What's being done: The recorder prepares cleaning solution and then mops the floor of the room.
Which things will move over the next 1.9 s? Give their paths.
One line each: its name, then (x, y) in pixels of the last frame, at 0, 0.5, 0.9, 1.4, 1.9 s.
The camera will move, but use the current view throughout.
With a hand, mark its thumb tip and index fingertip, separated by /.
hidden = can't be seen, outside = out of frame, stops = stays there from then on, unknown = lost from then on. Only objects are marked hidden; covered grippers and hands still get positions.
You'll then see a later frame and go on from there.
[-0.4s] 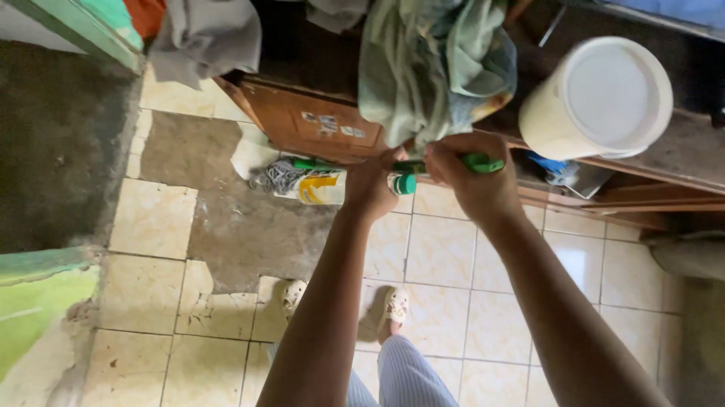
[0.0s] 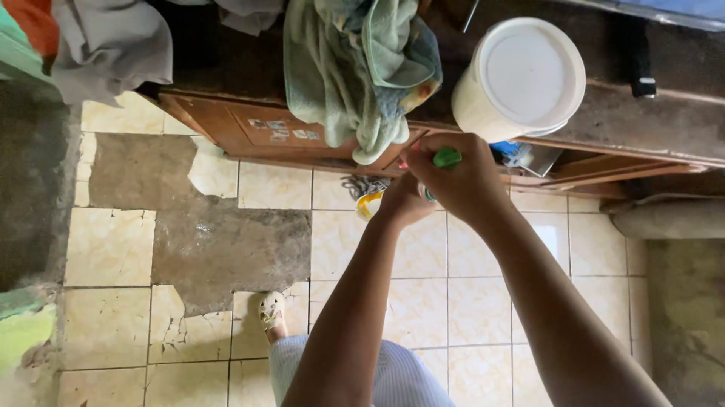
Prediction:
green-handled string mop: (417, 167) (330, 146) (194, 140) (121, 144) (163, 169)
yellow-labeled plastic bottle with green cap: (379, 202) (277, 174) (158, 168) (55, 153) (134, 201)
left hand: (441, 195)/(436, 171) (346, 181)/(349, 150) (222, 183)/(230, 165) (152, 176)/(145, 155) (199, 185)/(195, 163)
right hand: (410, 160)/(418, 165) (284, 126)/(295, 143) (92, 118)/(116, 142) (54, 125)/(76, 151) (147, 158)/(170, 179)

